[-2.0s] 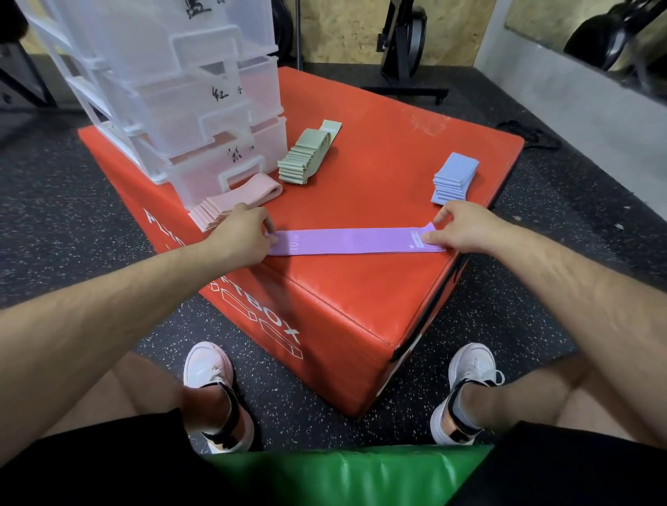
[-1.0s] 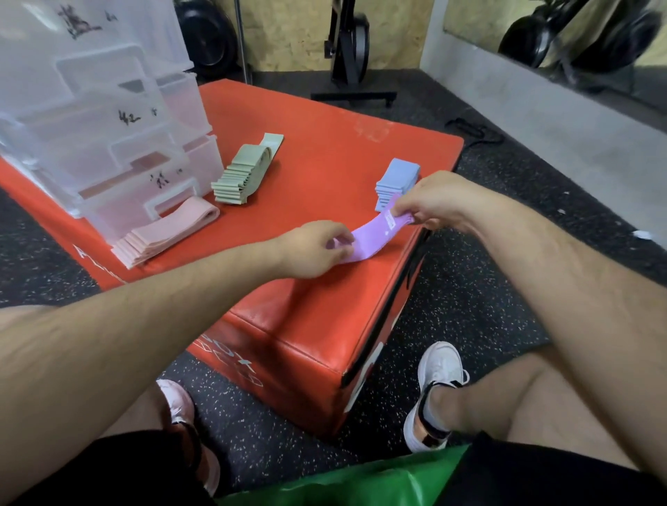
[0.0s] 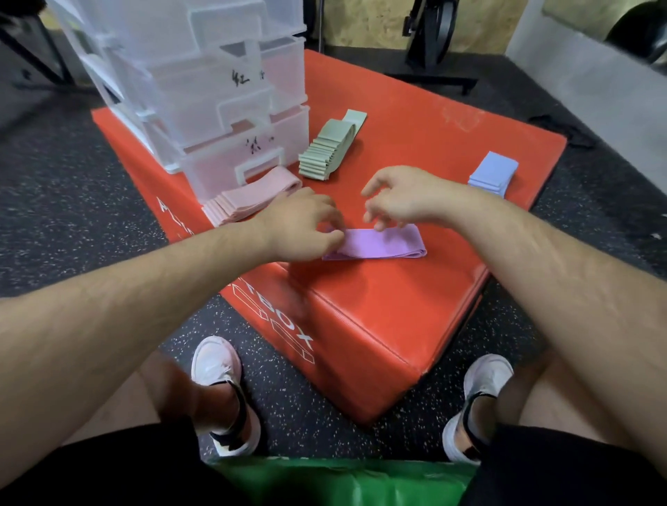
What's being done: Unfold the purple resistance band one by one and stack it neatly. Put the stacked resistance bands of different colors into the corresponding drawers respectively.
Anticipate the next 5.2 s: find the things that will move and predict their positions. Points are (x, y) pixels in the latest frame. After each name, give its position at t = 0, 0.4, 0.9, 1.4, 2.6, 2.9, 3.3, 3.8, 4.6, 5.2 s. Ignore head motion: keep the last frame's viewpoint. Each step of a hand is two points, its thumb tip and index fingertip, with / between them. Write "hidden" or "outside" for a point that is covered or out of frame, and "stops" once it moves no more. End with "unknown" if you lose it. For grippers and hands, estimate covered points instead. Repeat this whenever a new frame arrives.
purple resistance band stack: (373, 243) (385, 242) (396, 201) (392, 196) (386, 185) stops
green resistance band stack: (330, 146) (330, 146) (330, 146) (330, 146) (343, 135) (334, 143) (324, 151) (328, 161) (361, 65) outside
left hand: (340, 233)/(342, 233) (354, 239)/(338, 230) (383, 189)/(393, 167) (364, 167)/(365, 157) (343, 146)/(334, 142) (333, 153)/(324, 142) (314, 159)/(306, 157) (318, 152)/(308, 163) (339, 82)/(338, 57) outside
right hand: (372, 211)/(364, 203) (405, 234)/(409, 221) (411, 184)/(405, 168) (388, 173)/(382, 170) (361, 111)/(354, 108) (340, 117)/(337, 112) (322, 158)/(316, 159) (323, 141)/(333, 141) outside outside

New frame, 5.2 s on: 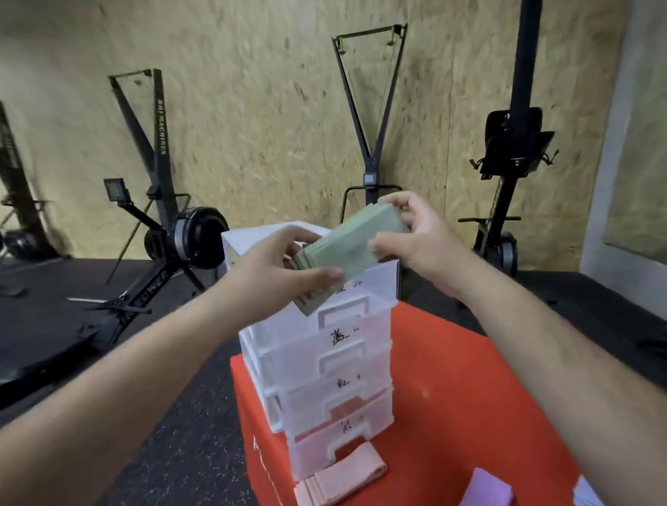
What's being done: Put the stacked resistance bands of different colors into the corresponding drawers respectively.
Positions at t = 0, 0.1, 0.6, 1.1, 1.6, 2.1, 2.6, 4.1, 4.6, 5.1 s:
green resistance band stack: (347, 250) (328, 231) (319, 287) (291, 285) stops
blue resistance band stack: (586, 494) (586, 494) (586, 494) (586, 494) (586, 494) (586, 494) (586, 494) (546, 431) (361, 319) (318, 317)
clear drawer labeled 绿 (green): (333, 300) (333, 300) (333, 300) (332, 291) (310, 275) stops
left hand: (344, 273)/(326, 243) (323, 244)/(305, 211) (307, 279)/(301, 279) (318, 312)/(321, 303) (325, 327)/(318, 286) (419, 454)/(412, 407) outside/(521, 473) (517, 456)/(494, 437) (348, 323)/(338, 292) (316, 323)/(306, 302)
right hand: (371, 246)/(378, 209) (360, 229)/(352, 196) (351, 275)/(339, 275) (366, 291)/(359, 274) (339, 311)/(327, 281) (436, 438)/(420, 407) (539, 465)/(526, 448) (552, 410)/(558, 393) (401, 318)/(397, 289) (354, 315)/(348, 296)

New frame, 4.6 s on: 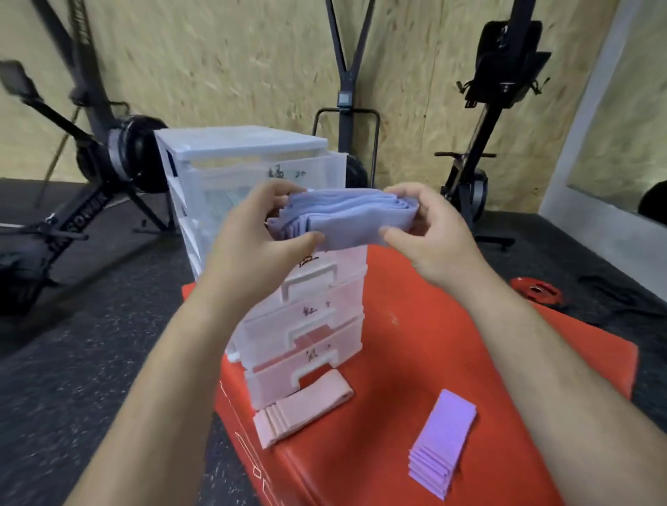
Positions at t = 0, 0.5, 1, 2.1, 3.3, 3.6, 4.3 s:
blue resistance band stack: (342, 217) (295, 228) (259, 257) stops
pink resistance band stack: (303, 407) (303, 407) (303, 407) hidden (340, 352) (308, 277) (318, 311)
clear drawer labeled 蓝 (blue): (302, 271) (302, 271) (301, 268) (277, 249) stops
clear drawer labeled 红 (red): (304, 321) (304, 321) (304, 321) (304, 321) (304, 321) (304, 321) (319, 309)
left hand: (319, 236)/(306, 194) (278, 241)/(264, 213) (276, 240)/(271, 241) (358, 379)/(356, 360) (318, 390)/(315, 379) (285, 298)/(282, 273) (295, 316)/(300, 310)
right hand: (386, 233)/(385, 195) (325, 235)/(319, 212) (333, 234)/(331, 223) (373, 379)/(358, 361) (372, 346)/(359, 332) (345, 282)/(333, 256) (344, 313)/(336, 299)

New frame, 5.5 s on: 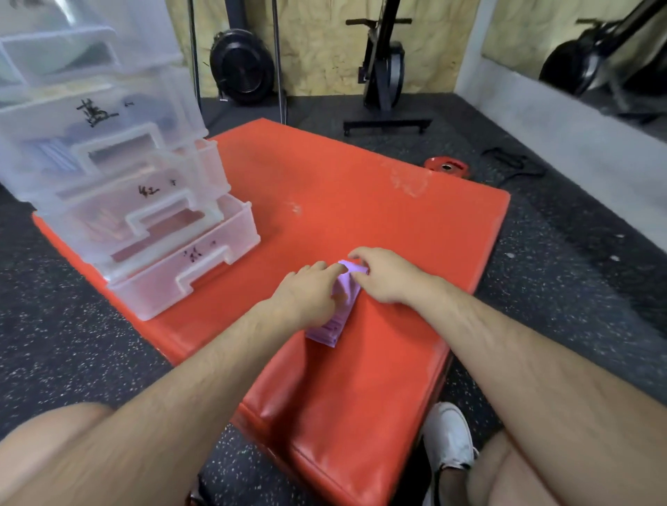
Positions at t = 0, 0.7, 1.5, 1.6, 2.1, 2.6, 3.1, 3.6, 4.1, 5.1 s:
purple resistance band stack: (341, 303) (272, 230) (140, 217) outside stops
clear drawer labeled 绿 (green): (78, 40) (78, 40) (78, 40) (78, 40) (78, 40) (78, 40) (78, 40) (78, 40) (78, 40) (23, 19)
clear drawer labeled 蓝 (blue): (104, 134) (104, 134) (104, 134) (104, 134) (104, 134) (104, 134) (104, 134) (104, 134) (90, 116) (88, 82)
clear drawer labeled 红 (red): (146, 207) (146, 207) (146, 207) (146, 207) (146, 207) (146, 207) (142, 198) (124, 181) (133, 153) (133, 153)
clear drawer labeled 紫 (purple): (188, 261) (188, 261) (188, 261) (188, 261) (179, 255) (98, 258) (61, 244) stops
left hand: (334, 294)/(343, 268) (271, 255)/(266, 252) (157, 240)/(160, 226) (156, 240)/(157, 225) (105, 283)/(60, 262) (92, 260)/(73, 230) (56, 228)/(35, 191) (51, 206)/(35, 194) outside outside
right hand: (356, 274)/(351, 259) (314, 217)/(308, 213) (223, 219)/(214, 195) (222, 220)/(213, 198) (143, 320)/(142, 288) (125, 297)/(115, 259) (122, 270)/(104, 220) (103, 239)/(85, 203) (75, 208)/(43, 151) outside

